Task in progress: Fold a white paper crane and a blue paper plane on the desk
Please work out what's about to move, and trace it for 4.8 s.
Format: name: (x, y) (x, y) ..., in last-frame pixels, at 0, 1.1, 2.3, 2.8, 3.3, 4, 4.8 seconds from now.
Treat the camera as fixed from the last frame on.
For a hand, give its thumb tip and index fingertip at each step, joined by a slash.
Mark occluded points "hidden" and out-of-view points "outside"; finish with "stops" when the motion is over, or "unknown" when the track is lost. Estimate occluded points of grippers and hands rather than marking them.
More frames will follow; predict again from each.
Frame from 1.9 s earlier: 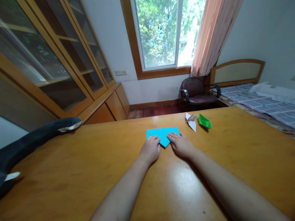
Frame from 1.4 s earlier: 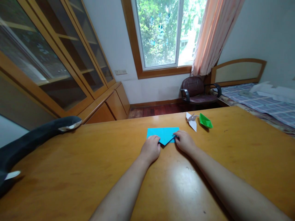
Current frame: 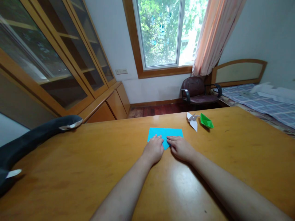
left hand: (161, 145)/(164, 142) (165, 146)/(165, 141) (165, 145)/(164, 142) (165, 145)/(164, 141) (164, 145)/(154, 137) (165, 145)/(163, 138) (159, 145)/(163, 143)
right hand: (171, 146)/(165, 142) (171, 146)/(164, 140) (175, 142)/(171, 142) (169, 145)/(163, 143) (169, 145)/(164, 144) (170, 146)/(163, 143) (168, 155)/(163, 151)

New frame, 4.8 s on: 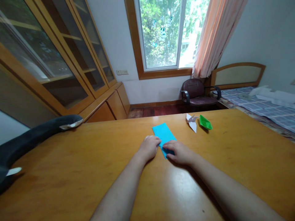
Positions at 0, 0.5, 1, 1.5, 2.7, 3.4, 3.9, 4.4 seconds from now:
right hand: (167, 155)/(162, 152) (168, 158)/(165, 151) (164, 158)/(165, 151) (165, 150)/(165, 152) (168, 144)/(166, 146) (169, 144)/(168, 148) stops

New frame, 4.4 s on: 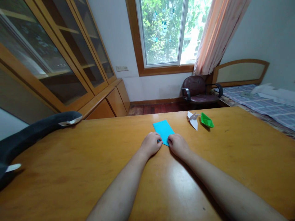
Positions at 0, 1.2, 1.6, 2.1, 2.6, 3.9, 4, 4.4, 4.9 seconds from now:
left hand: (161, 142)/(162, 143) (162, 141)/(162, 144) (162, 141)/(162, 143) (162, 144)/(162, 146) (168, 149)/(167, 147) (168, 149)/(172, 145) (167, 149)/(172, 145) (151, 143)/(156, 141) (153, 143)/(155, 146)
right hand: (170, 140)/(169, 144) (177, 150)/(177, 154) (166, 145)/(165, 149) (165, 146)/(164, 148) (171, 139)/(168, 140) (170, 138)/(169, 134) (169, 139)/(167, 135) (166, 142)/(167, 132) (166, 144)/(161, 138)

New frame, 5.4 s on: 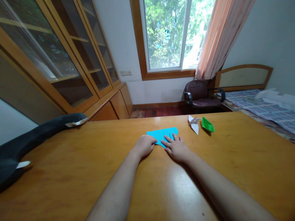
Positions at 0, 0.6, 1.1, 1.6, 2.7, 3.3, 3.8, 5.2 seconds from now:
left hand: (154, 144)/(157, 145) (155, 141)/(155, 138) (157, 141)/(158, 135) (157, 141)/(155, 140) (157, 143)/(156, 142) (158, 143)/(153, 135) (157, 144)/(148, 127) (155, 144)/(155, 134)

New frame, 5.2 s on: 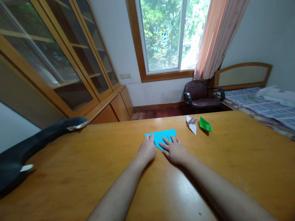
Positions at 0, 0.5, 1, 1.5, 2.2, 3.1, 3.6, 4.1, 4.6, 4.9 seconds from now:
left hand: (153, 145)/(153, 135) (152, 144)/(155, 143) (157, 144)/(157, 142) (157, 143)/(157, 144) (159, 144)/(159, 145) (162, 150)/(161, 148) (162, 148)/(162, 149) (162, 149)/(161, 150) (161, 144)/(160, 148) (162, 144)/(160, 148)
right hand: (162, 151)/(159, 144) (165, 151)/(164, 141) (166, 150)/(165, 152) (166, 152)/(167, 154) (170, 146)/(167, 148) (164, 146)/(165, 148) (165, 147)/(168, 150) (172, 146)/(173, 149) (172, 143)/(170, 143) (168, 140)/(168, 142)

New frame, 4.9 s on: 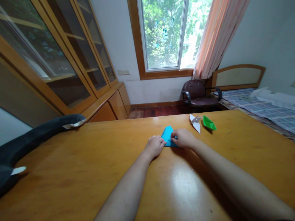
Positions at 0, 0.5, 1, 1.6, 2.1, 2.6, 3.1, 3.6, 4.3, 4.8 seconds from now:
left hand: (166, 142)/(164, 146) (164, 142)/(165, 144) (161, 144)/(161, 147) (167, 147)/(166, 149) (176, 155)/(179, 155) (169, 146)/(172, 142) (171, 148)/(172, 142) stops
right hand: (172, 139)/(172, 140) (166, 140)/(170, 143) (166, 140)/(169, 142) (168, 140)/(171, 139) (173, 137)/(173, 140) (171, 139)/(168, 139) (172, 138)/(170, 138) (173, 138)/(171, 135) (174, 131)/(168, 126) (182, 133)/(175, 135)

